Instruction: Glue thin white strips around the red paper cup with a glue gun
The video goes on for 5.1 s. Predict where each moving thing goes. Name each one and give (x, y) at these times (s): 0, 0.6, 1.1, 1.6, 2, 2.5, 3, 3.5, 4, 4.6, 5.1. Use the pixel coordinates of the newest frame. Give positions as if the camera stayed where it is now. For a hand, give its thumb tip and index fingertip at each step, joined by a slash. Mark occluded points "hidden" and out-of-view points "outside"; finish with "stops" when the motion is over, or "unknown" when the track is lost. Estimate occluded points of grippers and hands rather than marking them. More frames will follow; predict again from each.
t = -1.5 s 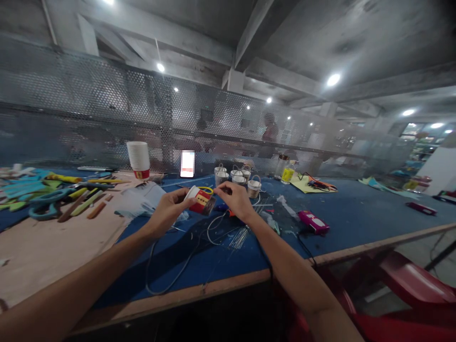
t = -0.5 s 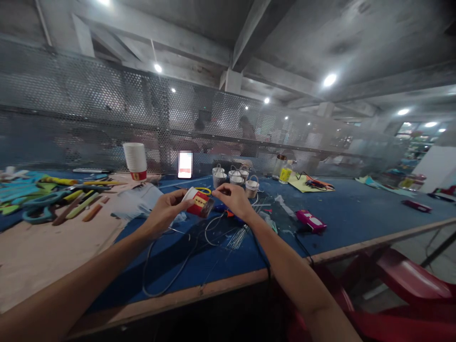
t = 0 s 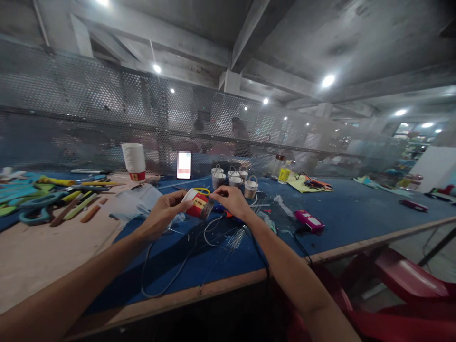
red and white paper cup: (198, 204) (200, 205) (195, 196) (192, 199) (184, 194) (184, 192) (183, 193) (185, 197) (183, 198) (180, 198) (177, 197)
blue hot glue gun: (219, 209) (219, 209) hidden hidden hidden (228, 209) (230, 200) (244, 185) (232, 176) (216, 184) (212, 196)
left hand: (197, 202)/(198, 201) (197, 201)/(197, 200) (193, 196)/(194, 195) (193, 195)/(194, 197) (188, 191)/(188, 192) stops
right hand: (209, 195)/(212, 199) (210, 194)/(212, 200) (208, 192)/(209, 202) (208, 195)/(209, 194) (201, 202)/(201, 205) (232, 210)/(240, 214) (235, 205)/(240, 207) (240, 191)/(245, 195) (227, 185)/(232, 193) (208, 193)/(214, 200) (205, 204)/(210, 206)

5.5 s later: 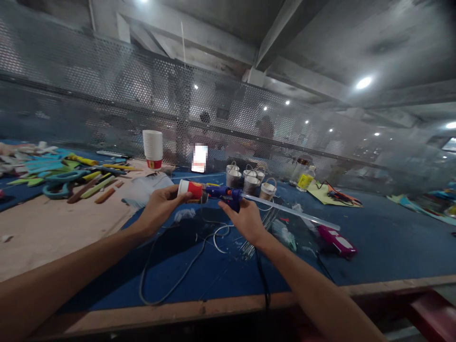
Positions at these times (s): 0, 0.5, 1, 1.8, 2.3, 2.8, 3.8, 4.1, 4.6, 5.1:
blue hot glue gun: (227, 195) (227, 194) (225, 195) (223, 198) (224, 198) (225, 196) (238, 187) (246, 190) (246, 206) (248, 210)
right hand: (218, 203)/(224, 204) (220, 203)/(225, 200) (220, 204)/(225, 198) (219, 206)/(224, 203) (219, 207)/(224, 201) (221, 204)/(226, 200) (228, 193)/(231, 198) (237, 192)/(239, 199) (247, 207)/(256, 219) (211, 217)/(213, 206)

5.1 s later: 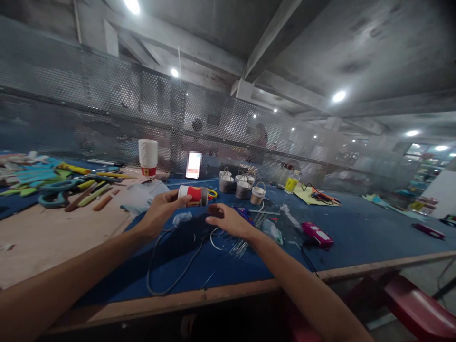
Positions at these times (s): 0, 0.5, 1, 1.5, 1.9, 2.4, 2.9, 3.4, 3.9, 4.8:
red and white paper cup: (192, 197) (198, 204) (202, 210) (203, 211) (203, 212) (203, 212) (203, 214) (204, 215) (203, 212) (201, 206)
left hand: (194, 196)/(195, 194) (202, 204)/(204, 204) (206, 213)/(207, 212) (204, 214)/(207, 211) (205, 213)/(207, 211) (204, 217)/(207, 212) (204, 219)/(207, 215) (204, 223)/(207, 216) (204, 215)/(206, 211) (200, 210)/(203, 207)
right hand: (207, 219)/(208, 210) (212, 205)/(212, 208) (216, 203)/(215, 205) (216, 203)/(216, 206) (215, 203)/(216, 206) (215, 204)/(217, 207) (215, 204)/(217, 208) (214, 206)/(215, 210) (215, 203)/(214, 207) (217, 206)/(216, 204)

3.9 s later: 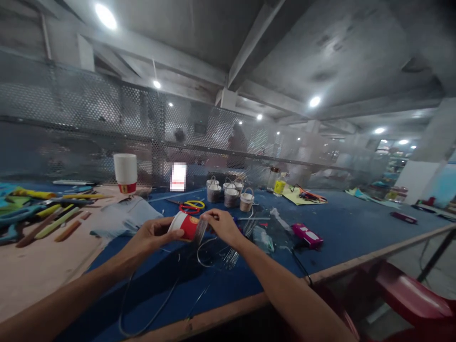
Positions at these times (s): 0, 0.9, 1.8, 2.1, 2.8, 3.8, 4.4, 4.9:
red and white paper cup: (188, 227) (186, 221) (176, 213) (173, 210) (174, 221) stops
blue hot glue gun: (229, 221) (229, 221) (229, 221) (229, 221) (230, 206) (212, 220) (209, 223) (209, 223)
left hand: (187, 231)/(191, 226) (184, 226)/(187, 222) (177, 215)/(176, 212) (174, 212)/(172, 211) (174, 221)/(173, 220) (173, 217)/(173, 217) (173, 220)/(174, 216) (174, 221)/(174, 217)
right hand: (201, 215)/(201, 220) (203, 219)/(202, 217) (201, 226)/(193, 223) (225, 208)/(225, 211) (234, 215)/(237, 219) (203, 231)/(207, 227) (204, 233)/(210, 229) (203, 233)/(211, 230)

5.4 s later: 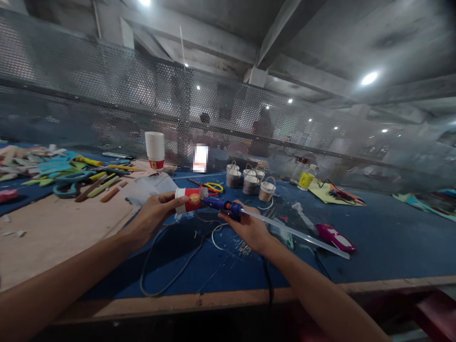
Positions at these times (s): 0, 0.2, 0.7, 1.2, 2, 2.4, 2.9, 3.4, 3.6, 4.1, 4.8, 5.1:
blue hot glue gun: (226, 207) (226, 206) (226, 206) (227, 205) (226, 205) (227, 204) (229, 203) (230, 202) (229, 202) (225, 206) (243, 190) (245, 198)
right hand: (220, 216)/(228, 214) (220, 215)/(228, 213) (221, 214)/(227, 212) (221, 213)/(227, 211) (221, 214)/(226, 212) (222, 213)/(227, 209) (223, 211)/(229, 208) (223, 210)/(227, 205) (222, 211)/(227, 207) (220, 214)/(225, 210) (234, 197)/(239, 206) (235, 200)/(238, 207)

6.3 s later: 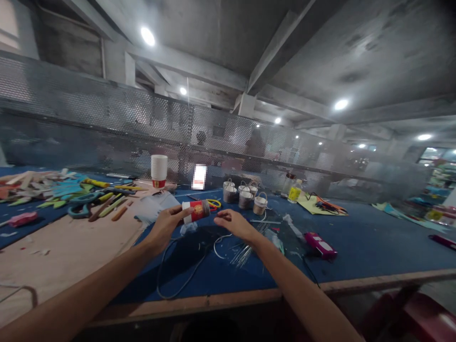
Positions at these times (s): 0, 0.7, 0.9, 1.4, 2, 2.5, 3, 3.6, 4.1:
red and white paper cup: (196, 211) (201, 218) (203, 220) (204, 223) (205, 224) (205, 224) (206, 224) (207, 226) (204, 215)
left hand: (198, 208)/(196, 210) (203, 214)/(203, 214) (206, 219)/(206, 217) (207, 220)/(206, 219) (207, 222)/(207, 221) (208, 223)/(208, 221) (206, 226)/(208, 222) (207, 229)/(208, 224) (203, 221)/(205, 215)
right hand: (213, 220)/(216, 217) (211, 211)/(211, 215) (211, 210)/(212, 213) (212, 211)/(214, 213) (214, 211)/(215, 215) (213, 212)/(215, 215) (213, 214)/(215, 217) (214, 214)/(216, 218) (214, 210)/(213, 216)

